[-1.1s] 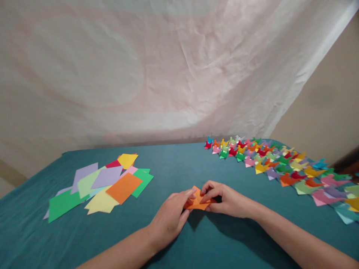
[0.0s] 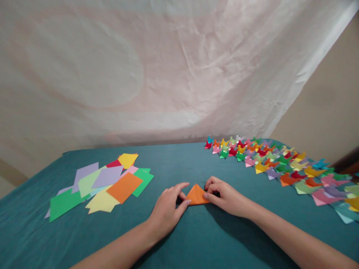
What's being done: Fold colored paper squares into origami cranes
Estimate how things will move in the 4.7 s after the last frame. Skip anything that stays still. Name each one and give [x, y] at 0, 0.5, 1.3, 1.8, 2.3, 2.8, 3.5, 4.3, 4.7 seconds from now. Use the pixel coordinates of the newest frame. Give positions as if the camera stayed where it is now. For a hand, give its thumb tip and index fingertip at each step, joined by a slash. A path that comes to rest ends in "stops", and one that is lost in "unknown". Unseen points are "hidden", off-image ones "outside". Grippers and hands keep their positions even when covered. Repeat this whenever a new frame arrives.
left hand: [189, 201]/[190, 186] [205, 229]/[206, 196] unknown
right hand: [205, 196]/[212, 203] [205, 195]/[210, 201] [205, 192]/[209, 197] [205, 192]/[209, 197] [206, 192]/[206, 193] [213, 212]/[201, 202] [212, 212]/[202, 203] [210, 214]/[201, 204] [210, 216]/[200, 203]

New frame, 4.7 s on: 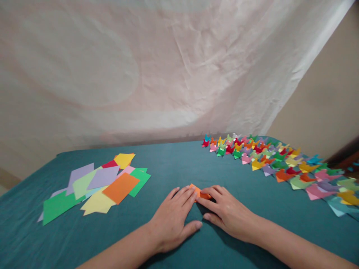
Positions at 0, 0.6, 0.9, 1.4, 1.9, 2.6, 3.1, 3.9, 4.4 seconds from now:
right hand: [206, 215]/[197, 202] [208, 217]/[199, 205] [213, 214]/[209, 205] [218, 211]/[214, 205] [217, 200]/[207, 197] [207, 211]/[197, 201] [207, 212]/[198, 201] stops

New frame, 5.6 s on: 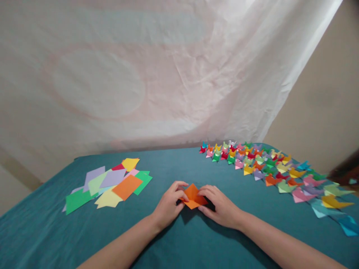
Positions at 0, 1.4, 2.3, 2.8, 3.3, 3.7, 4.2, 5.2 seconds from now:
orange origami paper: [192, 197] [192, 192] [193, 194] [192, 194] stops
left hand: [183, 202]/[189, 203] [178, 194]/[183, 194] [189, 199]/[190, 199] [185, 192]/[185, 194] [202, 226]/[202, 198] [202, 225]/[200, 198] [201, 226]/[200, 198] [198, 226]/[200, 198]
right hand: [202, 208]/[198, 199] [206, 196]/[196, 193] [202, 202]/[199, 202] [202, 191]/[203, 198] [201, 189]/[203, 194] [201, 189]/[199, 186] [200, 189]/[197, 191] [201, 189]/[198, 191]

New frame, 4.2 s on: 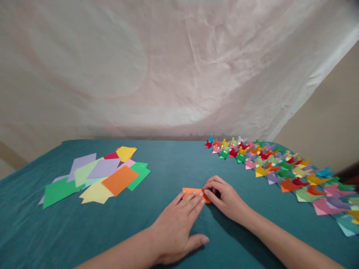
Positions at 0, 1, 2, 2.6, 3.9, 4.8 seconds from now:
right hand: [207, 191]/[204, 194] [208, 191]/[205, 194] [209, 192]/[205, 193] [209, 193]/[205, 194] [207, 205]/[199, 204] [211, 209]/[209, 208]

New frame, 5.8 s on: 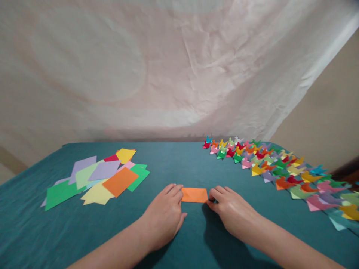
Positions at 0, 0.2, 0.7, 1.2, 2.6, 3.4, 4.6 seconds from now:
orange origami paper: [195, 195] [195, 195] [194, 196] [195, 200] [196, 195] [195, 192] [194, 188]
left hand: [188, 214]/[186, 204] [186, 205]/[181, 205] [189, 205]/[189, 185] [189, 203]/[194, 192] [180, 191]/[182, 193] [184, 199]/[190, 199] [204, 228]/[205, 198]
right hand: [214, 207]/[211, 209] [212, 201]/[210, 208] [205, 201]/[200, 186] [206, 199]/[203, 200] [210, 194]/[199, 193] [208, 196]/[198, 193] [204, 189]/[208, 196]

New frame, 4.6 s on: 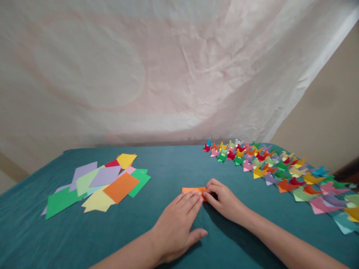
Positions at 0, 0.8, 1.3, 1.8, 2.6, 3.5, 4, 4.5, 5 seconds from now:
left hand: [207, 235]/[206, 202] [206, 237]/[205, 204] [207, 238]/[204, 203] [205, 237]/[204, 203] [201, 230]/[202, 201] [199, 228]/[200, 199] [200, 230]/[199, 199] [198, 224]/[197, 205] [190, 221]/[185, 210]
right hand: [205, 193]/[210, 201] [206, 191]/[203, 192] [206, 192]/[204, 193] [208, 192]/[204, 191] [208, 192]/[202, 192] [203, 207]/[196, 205] [212, 205]/[208, 205] [213, 205]/[210, 207] [215, 207]/[208, 207]

